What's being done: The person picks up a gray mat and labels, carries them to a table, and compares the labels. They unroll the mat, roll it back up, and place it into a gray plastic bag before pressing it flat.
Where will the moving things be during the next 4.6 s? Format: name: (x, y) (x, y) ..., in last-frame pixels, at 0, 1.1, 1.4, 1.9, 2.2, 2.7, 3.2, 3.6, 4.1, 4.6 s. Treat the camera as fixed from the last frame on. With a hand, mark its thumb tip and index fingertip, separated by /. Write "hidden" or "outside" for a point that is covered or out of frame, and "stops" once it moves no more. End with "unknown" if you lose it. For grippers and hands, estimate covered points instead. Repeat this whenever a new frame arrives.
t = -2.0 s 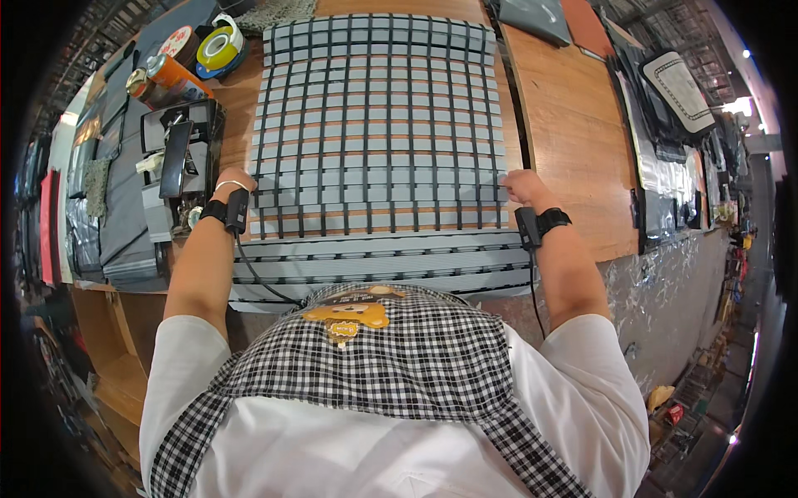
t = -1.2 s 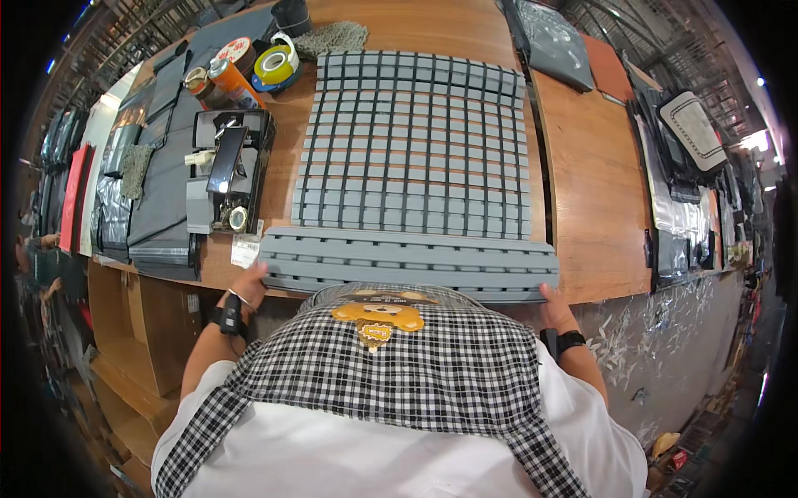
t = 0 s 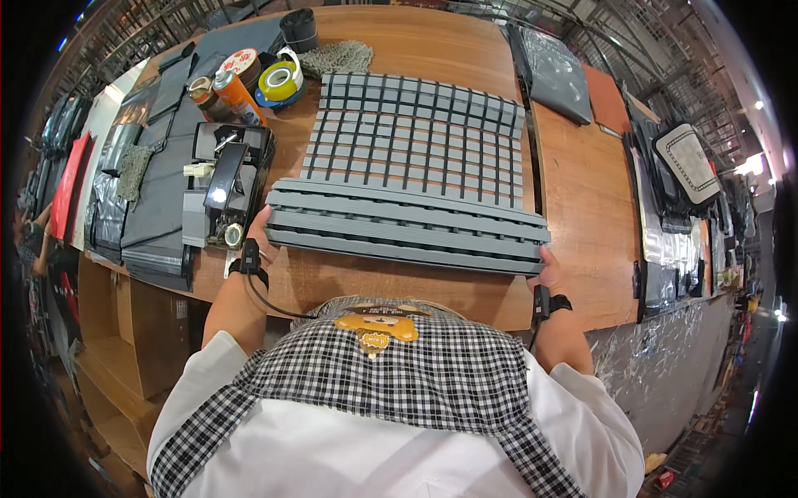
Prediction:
gray slatted mat: (410, 193) (403, 226) (401, 228) (399, 217) (402, 209) (408, 183) (409, 172) (405, 165) (404, 217) (399, 244)
left hand: (264, 205)/(279, 200) (269, 222)/(276, 233) (282, 276)/(275, 254) (279, 244)/(269, 239) (283, 208)/(264, 215) (293, 192)/(264, 181) (307, 161)/(275, 161) (290, 162)/(290, 168) (274, 208)/(277, 220) (278, 187)/(277, 207)
right hand: (542, 241)/(528, 233) (538, 250)/(525, 256) (532, 291)/(527, 277) (524, 277)/(522, 276) (526, 243)/(525, 247) (521, 206)/(538, 204) (526, 211)/(532, 203) (525, 197)/(523, 201) (524, 252)/(520, 254) (531, 238)/(527, 248)

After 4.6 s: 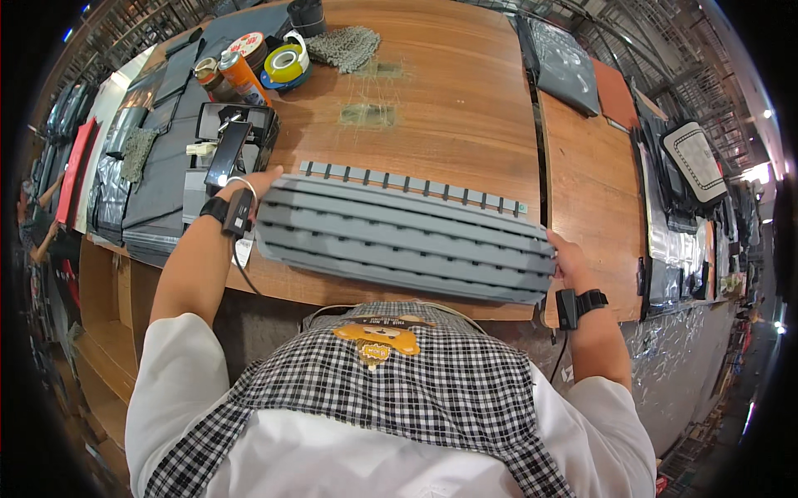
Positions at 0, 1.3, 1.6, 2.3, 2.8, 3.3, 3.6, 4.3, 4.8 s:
gray slatted mat: (405, 237) (398, 263) (402, 266) (402, 275) (404, 269) (415, 264) (413, 260) (415, 206) (427, 176)
left hand: (278, 173)/(277, 194) (269, 233)/(264, 211) (348, 236)/(342, 213) (361, 241)/(341, 241) (359, 235)/(334, 232) (358, 220)/(337, 213) (330, 262)/(348, 204) (319, 168)/(317, 139) (314, 205)/(331, 136)
right hand: (543, 234)/(538, 245) (547, 292)/(538, 277) (496, 267)/(505, 239) (475, 263)/(488, 256) (473, 249)/(490, 248) (467, 313)/(465, 253) (473, 289)/(466, 229) (457, 232)/(477, 185) (473, 200)/(490, 163)

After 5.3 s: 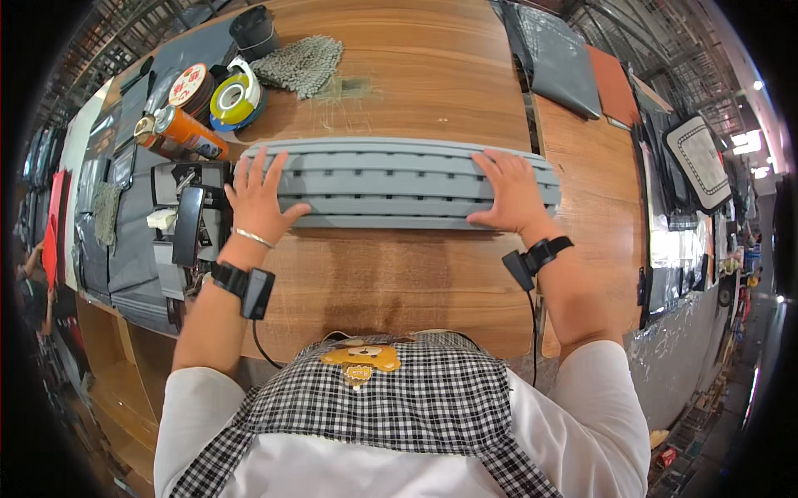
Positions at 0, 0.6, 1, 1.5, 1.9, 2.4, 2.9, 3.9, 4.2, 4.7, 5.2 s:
gray slatted mat: (397, 184) (401, 140) (402, 135) (396, 213) (387, 317) (390, 290) (371, 292) (351, 269) (353, 289) (367, 287) (402, 293)
left hand: (300, 218)/(285, 153) (289, 160)/(280, 106) (286, 150)/(264, 110) (274, 235)/(247, 190) (276, 317)/(253, 276) (279, 267)/(256, 239) (283, 269)/(268, 255) (124, 293)/(129, 294) (112, 283)/(116, 283) (95, 213)/(98, 215) (85, 194)/(94, 194)
right hand: (474, 215)/(479, 155) (530, 137)/(539, 134) (542, 141)/(532, 142) (545, 217)/(529, 213) (544, 294)/(529, 289) (527, 281)/(535, 268) (420, 333)/(397, 256) (373, 328)/(368, 249) (364, 326)/(361, 244) (388, 355)/(390, 282) (406, 368)/(436, 320)

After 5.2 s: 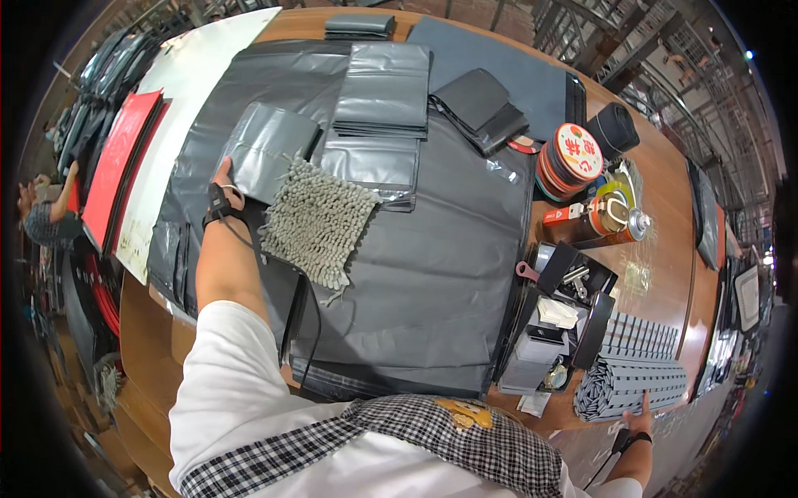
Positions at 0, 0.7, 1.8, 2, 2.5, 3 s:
gray slatted mat: (631, 381) (639, 396) (634, 385) (633, 387) (637, 395) (630, 368)
folded bundle of gray plastic bags: (268, 152) (288, 137) (383, 127) (381, 130) (419, 134) (419, 134)
large gray plastic bag: (206, 174) (206, 174) (206, 174) (206, 174) (206, 174) (234, 209)
left hand: (244, 151)/(255, 157) (236, 147)/(239, 154) (325, 121)/(329, 130) (314, 133)/(320, 146) (266, 286)/(253, 289) (233, 293)/(235, 294)
right hand: (625, 426)/(648, 398) (632, 376)/(649, 397) (628, 371)/(651, 391) (632, 372)/(653, 395) (639, 380)/(642, 384) (636, 350)/(647, 371)

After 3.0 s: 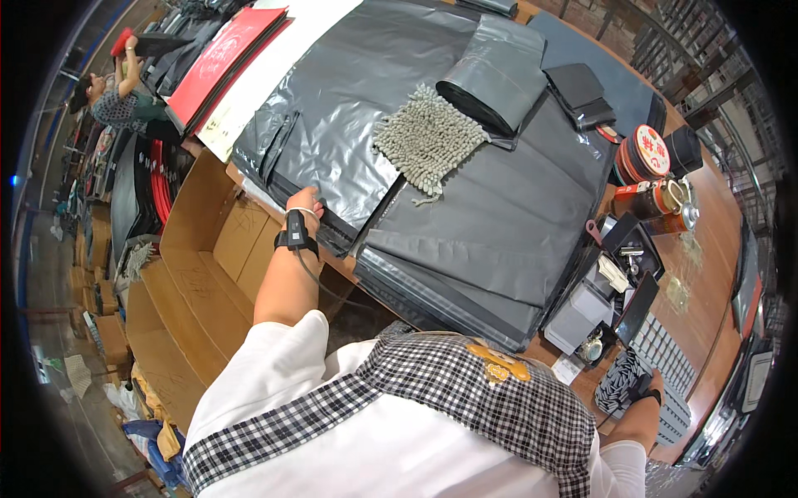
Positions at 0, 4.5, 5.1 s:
gray slatted mat: (646, 386) (658, 400) (652, 400)
large gray plastic bag: (337, 118) (698, 305) (705, 336)
left hand: (316, 188)/(316, 191) (691, 203)/(687, 194) (702, 279)/(696, 270)
right hand: (657, 367)/(658, 395) (666, 407)/(667, 394) (666, 406)/(667, 394)

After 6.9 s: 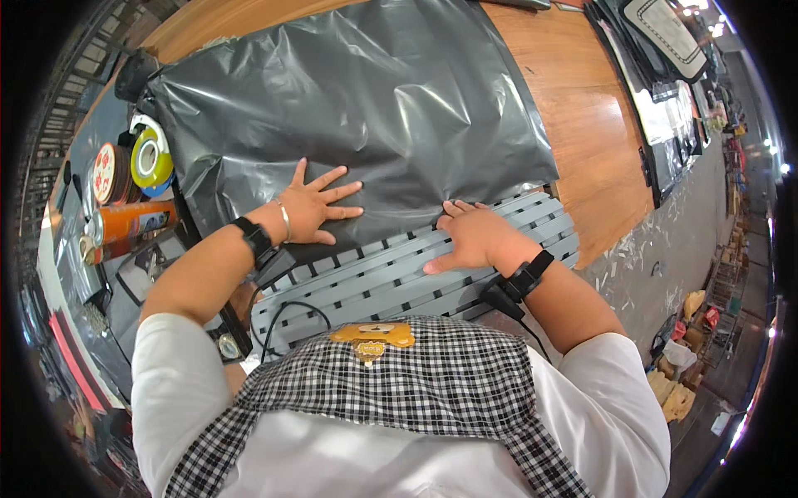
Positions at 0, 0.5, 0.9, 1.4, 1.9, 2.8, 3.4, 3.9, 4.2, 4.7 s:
gray slatted mat: (411, 274) (414, 277) (415, 270) (414, 271) (413, 271) (400, 278) (408, 278) (406, 276) (408, 264) (400, 252)
large gray plastic bag: (355, 124) (363, 129) (366, 123) (366, 118) (367, 124) (348, 136) (360, 147) stops
left hand: (331, 232)/(357, 201) (336, 153)/(338, 120) (370, 166)/(396, 132) (385, 112)/(388, 109) (345, 210)/(370, 171) (252, 276)/(275, 236) (286, 363)/(270, 298) (253, 331)/(267, 311) (246, 324)/(266, 303) (215, 272)/(249, 272)

